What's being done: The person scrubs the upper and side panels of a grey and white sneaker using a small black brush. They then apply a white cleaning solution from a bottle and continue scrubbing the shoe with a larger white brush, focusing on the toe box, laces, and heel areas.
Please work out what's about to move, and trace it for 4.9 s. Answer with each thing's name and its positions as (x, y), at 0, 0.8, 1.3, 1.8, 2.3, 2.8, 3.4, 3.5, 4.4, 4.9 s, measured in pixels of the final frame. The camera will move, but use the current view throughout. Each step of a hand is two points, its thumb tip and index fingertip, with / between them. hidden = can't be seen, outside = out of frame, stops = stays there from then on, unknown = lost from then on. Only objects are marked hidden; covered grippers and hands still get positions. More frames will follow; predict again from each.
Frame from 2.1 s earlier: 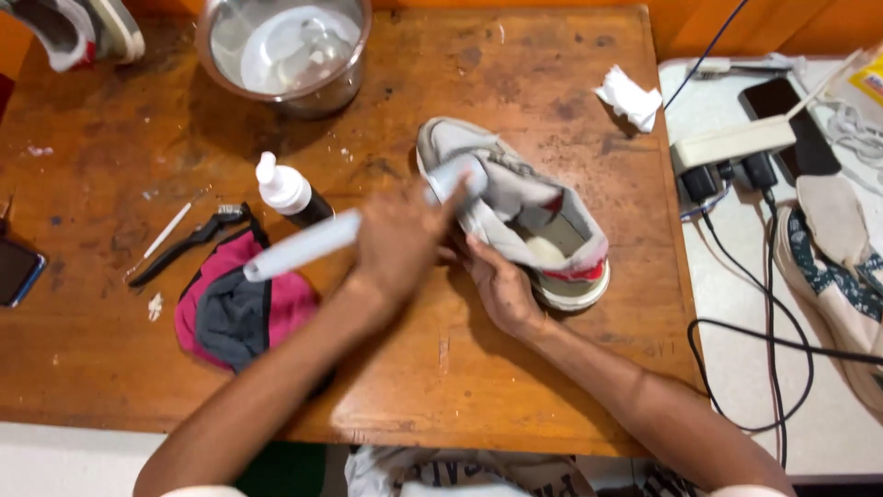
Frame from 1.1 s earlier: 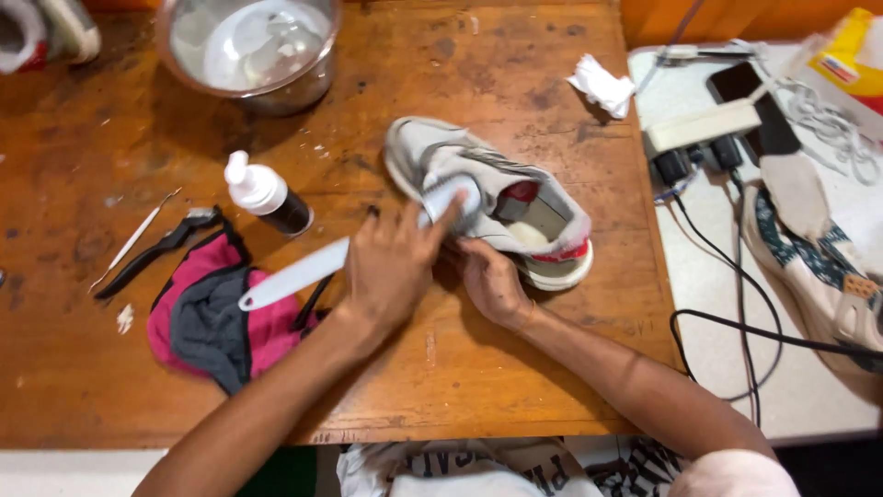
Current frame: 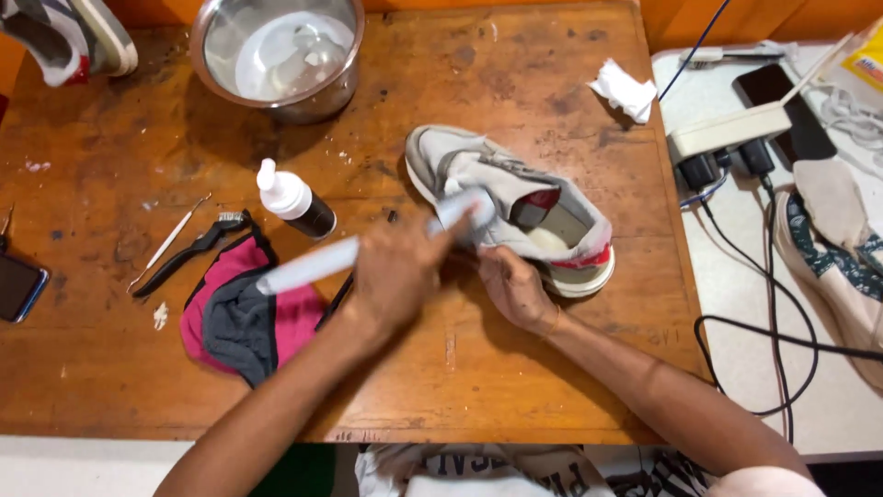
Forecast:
long-handled white scrub brush: (375, 246) (366, 215) (363, 212) (371, 221) (364, 221) (380, 236) (387, 238) (368, 225) (386, 265) (382, 243)
left hand: (436, 228)/(471, 199) (446, 248)/(469, 188) (445, 255)/(460, 179) (456, 255)/(468, 190) (428, 231)/(466, 181) (436, 235)/(479, 199) (452, 236)/(484, 193) (440, 225)/(472, 184) (457, 249)/(477, 200) (447, 226)/(480, 186)
right hand: (475, 246)/(461, 260) (489, 249)/(467, 236) (475, 247)/(449, 234) (475, 248)/(452, 238) (476, 244)/(457, 244) (479, 250)/(457, 243) (478, 248)/(455, 237) (476, 245)/(458, 237) (480, 242)/(467, 236) (482, 242)/(466, 240)

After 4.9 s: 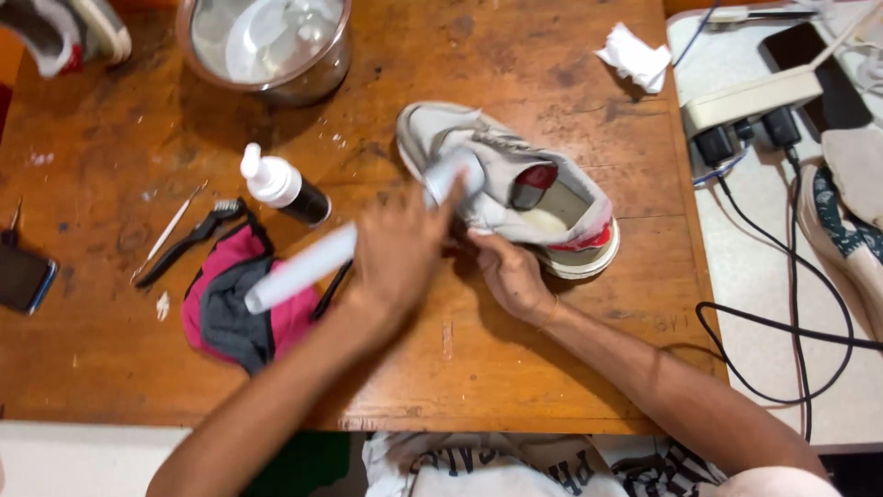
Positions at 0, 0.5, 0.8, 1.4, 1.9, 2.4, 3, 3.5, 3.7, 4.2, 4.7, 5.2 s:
long-handled white scrub brush: (364, 235) (346, 212) (357, 222) (380, 244) (361, 233) (355, 213) (372, 246) (351, 225) (357, 226) (359, 233) (370, 249) (372, 239)
left hand: (431, 214)/(463, 170) (430, 227)/(446, 169) (428, 212)/(462, 173) (451, 238)/(467, 180) (418, 216)/(457, 176) (408, 215)/(446, 171) (427, 220)/(464, 181) (415, 216)/(443, 182) (420, 207)/(448, 173) (424, 216)/(457, 176) (428, 218)/(465, 187) (429, 222)/(465, 189)
right hand: (472, 227)/(456, 226) (459, 226)/(440, 227) (461, 225)/(446, 228) (462, 226)/(444, 229) (467, 229)/(456, 239) (475, 234)/(454, 230) (478, 234)/(458, 234) (482, 242)/(461, 238) (482, 240)/(459, 233) (477, 232)/(458, 231) (484, 242)/(469, 248) (479, 232)/(461, 233)

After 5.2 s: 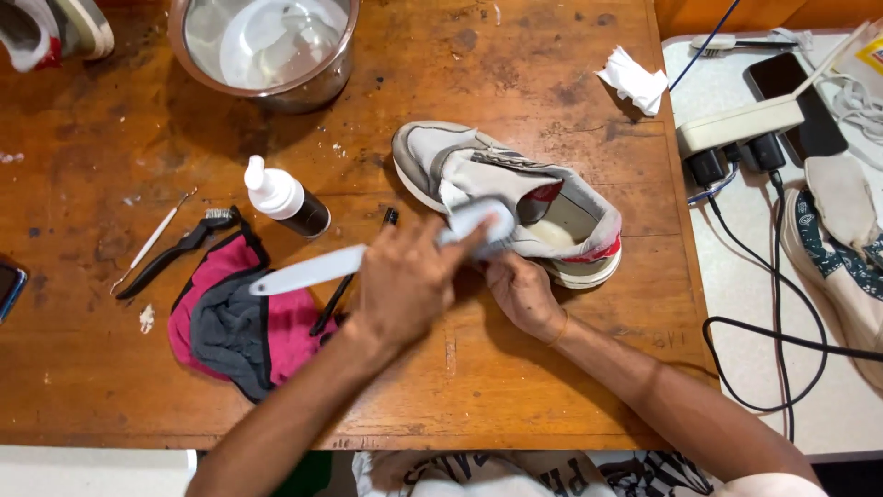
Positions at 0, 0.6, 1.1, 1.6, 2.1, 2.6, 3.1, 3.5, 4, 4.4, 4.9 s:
long-handled white scrub brush: (382, 254) (393, 262) (348, 242) (356, 254) (366, 250) (378, 251) (370, 245) (360, 241) (351, 230) (357, 244) (375, 248)
left hand: (439, 238)/(479, 206) (451, 241)/(493, 216) (421, 225)/(457, 194) (430, 239)/(466, 207) (432, 249)/(469, 225) (438, 245)/(472, 222) (427, 236)/(458, 205) (414, 227)/(446, 192) (403, 220)/(435, 186) (416, 235)/(450, 201) (432, 247)/(470, 218)
right hand: (486, 248)/(468, 249) (490, 261)/(475, 273) (488, 256)/(470, 254) (470, 237)/(466, 262) (489, 257)/(475, 263) (482, 258)/(471, 259) (480, 242)/(469, 251) (481, 251)/(463, 246) (476, 253)/(458, 243) (473, 248)/(458, 241) (471, 245)/(461, 243)

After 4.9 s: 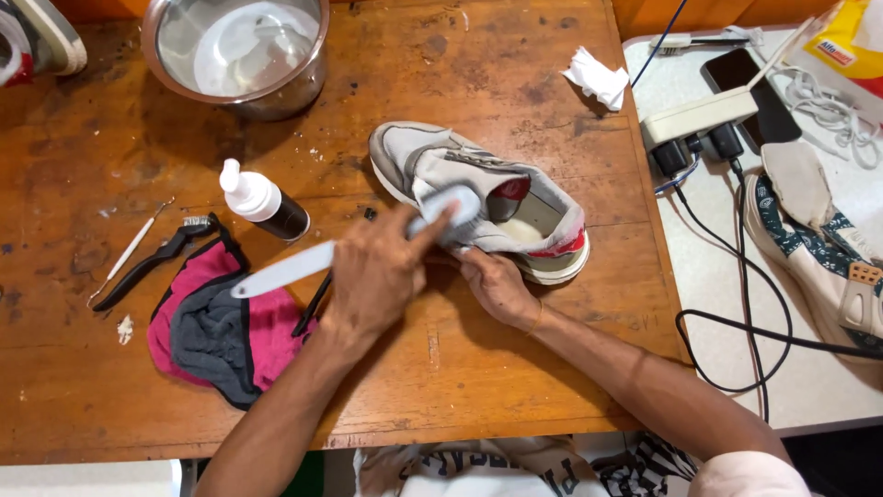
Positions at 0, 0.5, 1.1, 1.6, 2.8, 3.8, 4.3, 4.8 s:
long-handled white scrub brush: (355, 247) (373, 259) (350, 245) (364, 253) (375, 262) (315, 231) (324, 241) (322, 233)
left hand: (411, 244)/(446, 214) (418, 244)/(455, 215) (407, 247)/(441, 213) (418, 253)/(451, 225) (426, 253)/(458, 220) (387, 225)/(418, 190) (390, 232)/(423, 192) (392, 227)/(427, 192)
right hand: (449, 242)/(440, 240) (458, 251)/(449, 248) (460, 248)/(448, 250) (465, 264)/(449, 257) (456, 245)/(442, 243) (450, 249)/(439, 245) stops

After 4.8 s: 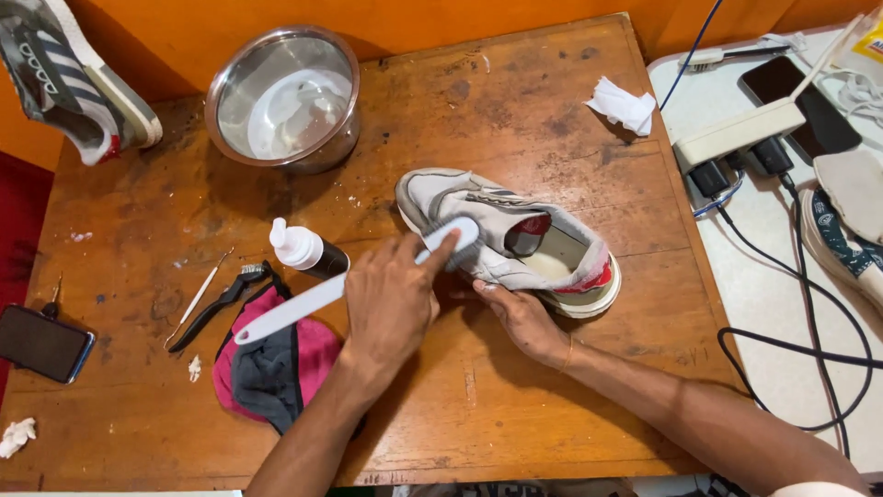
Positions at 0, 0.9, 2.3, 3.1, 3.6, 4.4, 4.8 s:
long-handled white scrub brush: (356, 282) (361, 275) (398, 302) (401, 293) (402, 294) (388, 285) (377, 289)
left hand: (420, 272)/(452, 237) (412, 262)/(448, 232) (443, 291)/(478, 257) (441, 290)/(473, 259) (437, 286)/(470, 259) (436, 277)/(464, 256) (432, 279)/(467, 255)
right hand: (476, 284)/(467, 278) (480, 285)/(467, 282) (494, 293)/(484, 297) (485, 294)/(469, 290) (481, 291)/(470, 286) stops

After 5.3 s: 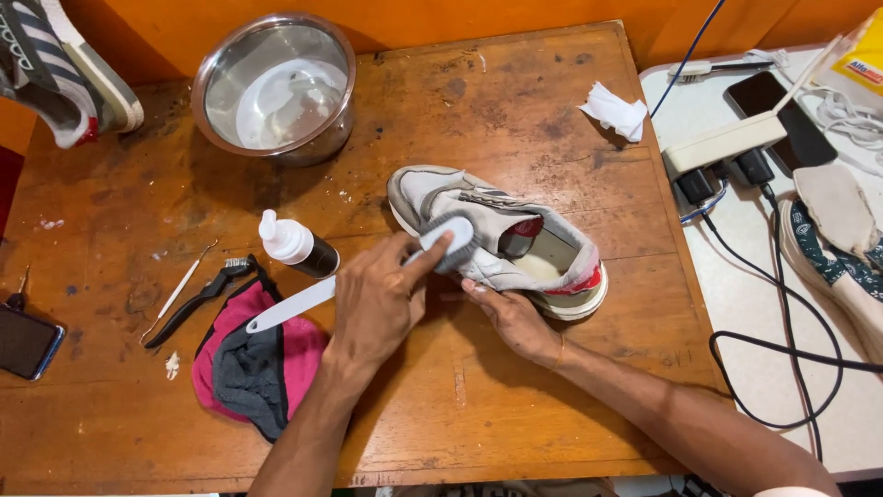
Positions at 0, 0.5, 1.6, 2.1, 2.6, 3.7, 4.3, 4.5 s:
long-handled white scrub brush: (360, 277) (357, 279) (359, 288) (389, 308) (355, 294) (380, 289) (348, 268) (392, 279)
left hand: (419, 273)/(449, 249) (422, 277)/(450, 255) (422, 274)/(449, 240) (433, 293)/(466, 254) (416, 282)/(446, 241) (421, 281)/(456, 253) (404, 259)/(431, 227) (436, 283)/(470, 255)

